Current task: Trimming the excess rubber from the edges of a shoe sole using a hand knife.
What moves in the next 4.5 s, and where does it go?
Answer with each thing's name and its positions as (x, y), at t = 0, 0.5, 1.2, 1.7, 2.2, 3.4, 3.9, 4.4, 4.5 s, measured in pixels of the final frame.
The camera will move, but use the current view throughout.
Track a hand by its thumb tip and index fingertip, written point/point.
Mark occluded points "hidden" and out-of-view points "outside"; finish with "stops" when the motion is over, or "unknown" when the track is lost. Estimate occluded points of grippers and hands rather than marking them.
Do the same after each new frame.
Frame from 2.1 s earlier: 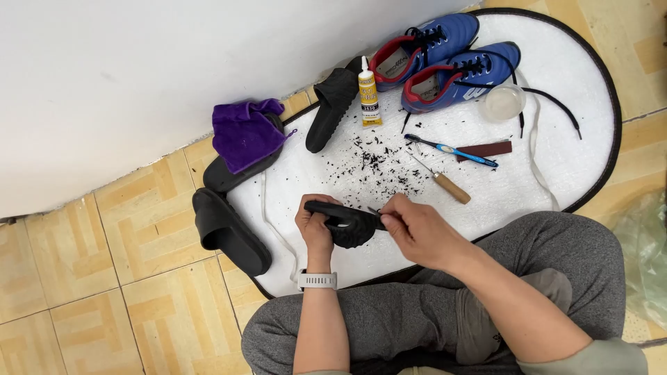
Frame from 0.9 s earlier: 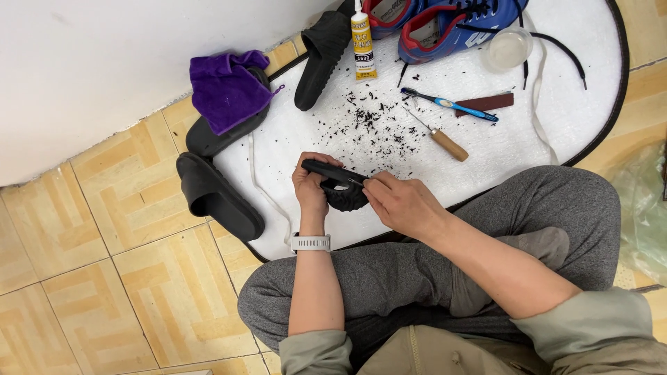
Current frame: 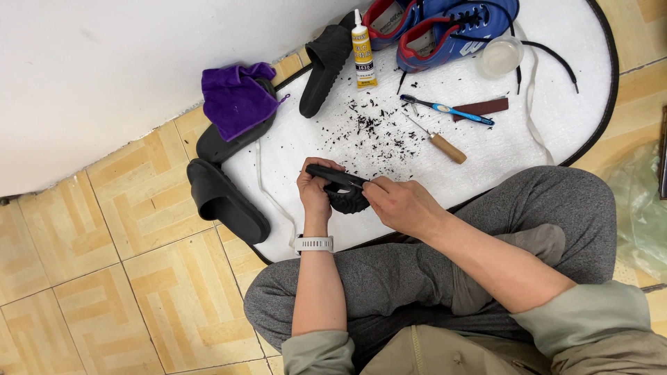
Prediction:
black rubber slide sandal: (343, 189) (344, 190) (352, 197) (354, 195) (349, 190) (344, 189) (344, 196) (352, 216) (345, 210)
wooden-handled tool with dark shaft: (360, 187) (362, 186) (367, 191) (371, 190) (365, 185) (369, 183) (360, 199) (399, 163) (397, 144)
left hand: (331, 181)/(328, 169) (332, 182)/(330, 170) (335, 177)/(342, 175) (331, 181)/(342, 176) (335, 182)/(339, 167) (332, 180)/(328, 168) (334, 186)/(330, 169) (335, 199)/(341, 182) (329, 195)/(332, 178)
right hand: (371, 193)/(370, 194) (373, 192)/(371, 192) (384, 192)/(374, 193) (377, 193)/(379, 202) (374, 192)/(372, 190) (376, 188)/(370, 189) (369, 212)/(364, 192) (408, 176)/(403, 167) (404, 154)/(402, 151)

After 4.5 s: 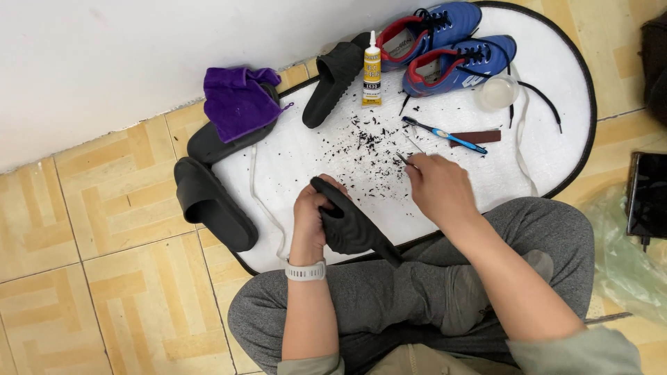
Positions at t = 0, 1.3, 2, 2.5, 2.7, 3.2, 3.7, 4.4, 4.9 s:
black rubber slide sandal: (350, 223) (354, 238) (359, 245) (358, 244) (358, 247) (359, 242) (361, 241) stops
wooden-handled knife with silver blade: (416, 146) (382, 261) (381, 265) (381, 260) (380, 261) (380, 249) (378, 248) (376, 243) (379, 240)
wooden-handled tool with dark shaft: (406, 162) (420, 182) stops
left hand: (335, 207)/(340, 190) (345, 221)/(354, 206) (351, 227)/(361, 214) (353, 227)/(362, 214) (353, 230)/(363, 218) (351, 223)/(362, 210) (357, 221)/(365, 212) stops
right hand: (410, 173)/(408, 170) (385, 268)/(373, 231) (382, 273)/(368, 230) (385, 270)/(387, 223) (383, 274)/(386, 228) (391, 280)/(382, 237) (387, 275)/(383, 240) (392, 278)/(379, 229) (398, 276)/(383, 231)

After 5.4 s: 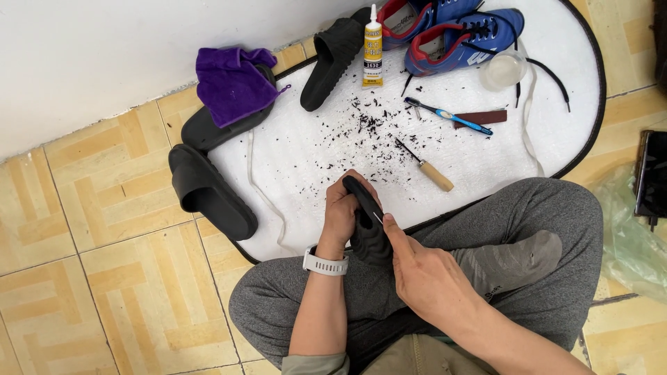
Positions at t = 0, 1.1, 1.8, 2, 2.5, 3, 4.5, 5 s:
black rubber slide sandal: (368, 224) (367, 224) (368, 224) (367, 224) (363, 221) (362, 217) (360, 209) (367, 217)
wooden-handled knife with silver blade: (382, 223) (388, 231) (382, 222) (380, 221) (373, 217) (371, 215) (366, 214) (377, 229)
left hand: (364, 202)/(372, 195) (340, 195)/(370, 188) (347, 176)/(368, 193) (347, 178)/(367, 191) (345, 174)/(363, 190) (344, 176)/(365, 189) (333, 178)/(369, 188) (336, 192)/(369, 197)
right hand: (396, 257)/(388, 217) (393, 264)/(391, 219) (395, 253)/(388, 222) (390, 252)/(385, 222) (387, 249)/(378, 215) (377, 248)/(374, 207) (364, 226)/(374, 203) (382, 236)/(382, 214)

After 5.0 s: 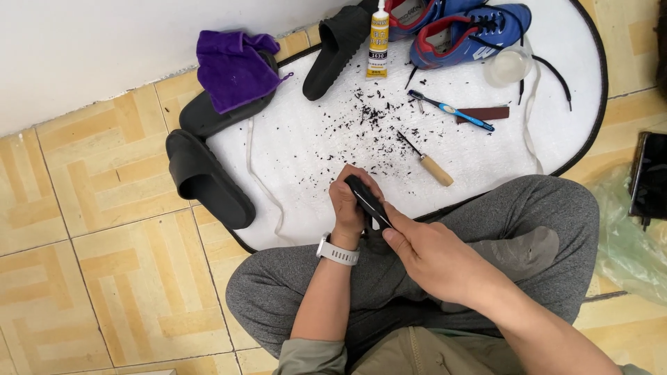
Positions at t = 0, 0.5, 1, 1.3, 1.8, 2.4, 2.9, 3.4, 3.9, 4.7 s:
black rubber slide sandal: (368, 206) (375, 210) (361, 204) (360, 205) (361, 206) (365, 204) (382, 209) (382, 187) (387, 183) (387, 181)
wooden-handled knife with silver blade: (379, 218) (391, 202) (375, 209) (373, 211) (373, 210) (373, 208) (412, 196) (406, 197) (411, 201) (405, 186)
left hand: (338, 180)/(370, 187) (336, 173)/(368, 182) (322, 166)/(355, 174) (321, 166)/(355, 175) (321, 165)/(355, 174) (332, 169)/(364, 176) (355, 163)/(384, 179) (417, 217)/(358, 157) (414, 214)/(369, 159) (417, 212)/(370, 160)
right hand: (385, 223)/(383, 203) (397, 207)/(382, 185) (399, 249)/(382, 208) (398, 251)/(380, 211) (397, 251)/(381, 211) (393, 246)/(380, 210) (413, 212)/(423, 178) (408, 203)/(399, 190) (419, 214)/(410, 186) (420, 215)/(408, 187)

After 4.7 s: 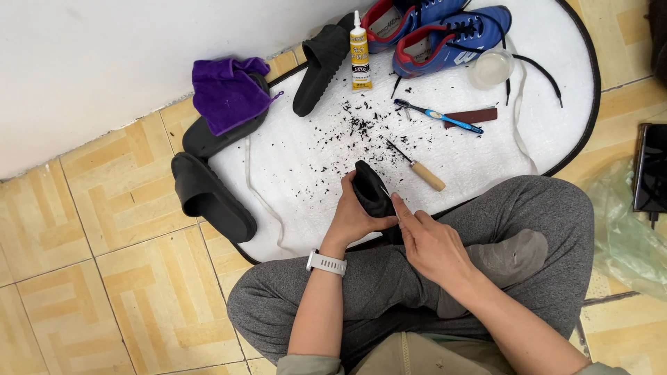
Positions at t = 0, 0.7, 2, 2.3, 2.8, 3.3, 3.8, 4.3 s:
wooden-handled knife with silver blade: (389, 196) (389, 196) (394, 199) (392, 200) (392, 200) (390, 192) (393, 195) (392, 212)
right hand: (405, 224)/(392, 197) (404, 223)/(391, 194) (408, 228)/(396, 198) (404, 227)/(393, 196) (402, 225)/(395, 195) (395, 219)/(392, 188) (407, 219)/(398, 204) (406, 236)/(399, 215)

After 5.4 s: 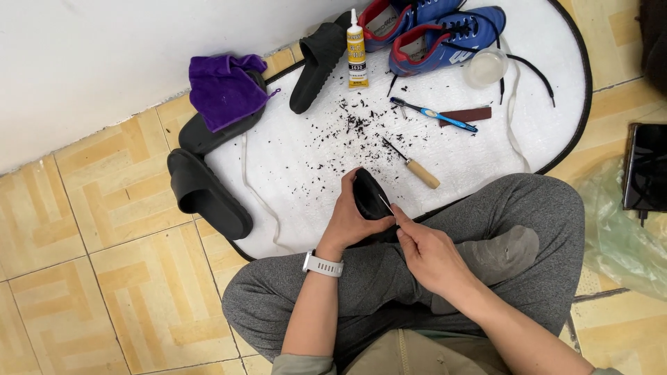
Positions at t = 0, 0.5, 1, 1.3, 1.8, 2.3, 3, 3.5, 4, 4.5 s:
black rubber slide sandal: (370, 196) (370, 197) (369, 198) (368, 197) (367, 198) (366, 198) (366, 191) (375, 197) (380, 197) (360, 179)
wooden-handled knife with silver blade: (390, 208) (388, 207) (385, 206) (385, 204) (382, 203) (381, 200) (376, 191) (387, 200) (393, 204) (372, 181)
left hand: (396, 221)/(359, 166) (396, 226)/(361, 175) (393, 225)/(359, 177) (394, 225)/(359, 179) (394, 226)/(358, 179) (392, 223)/(355, 177) (387, 215)/(351, 171) (396, 222)/(363, 167) (400, 225)/(365, 164) (387, 206)/(348, 150)
right hand: (403, 232)/(395, 208) (399, 232)/(390, 207) (394, 229)/(386, 203) (393, 224)/(385, 198) (389, 223)/(385, 200) (384, 216)/(383, 194) (379, 203)/(380, 191) (395, 213)/(392, 204) (400, 213)/(391, 203) (381, 196)/(371, 166)

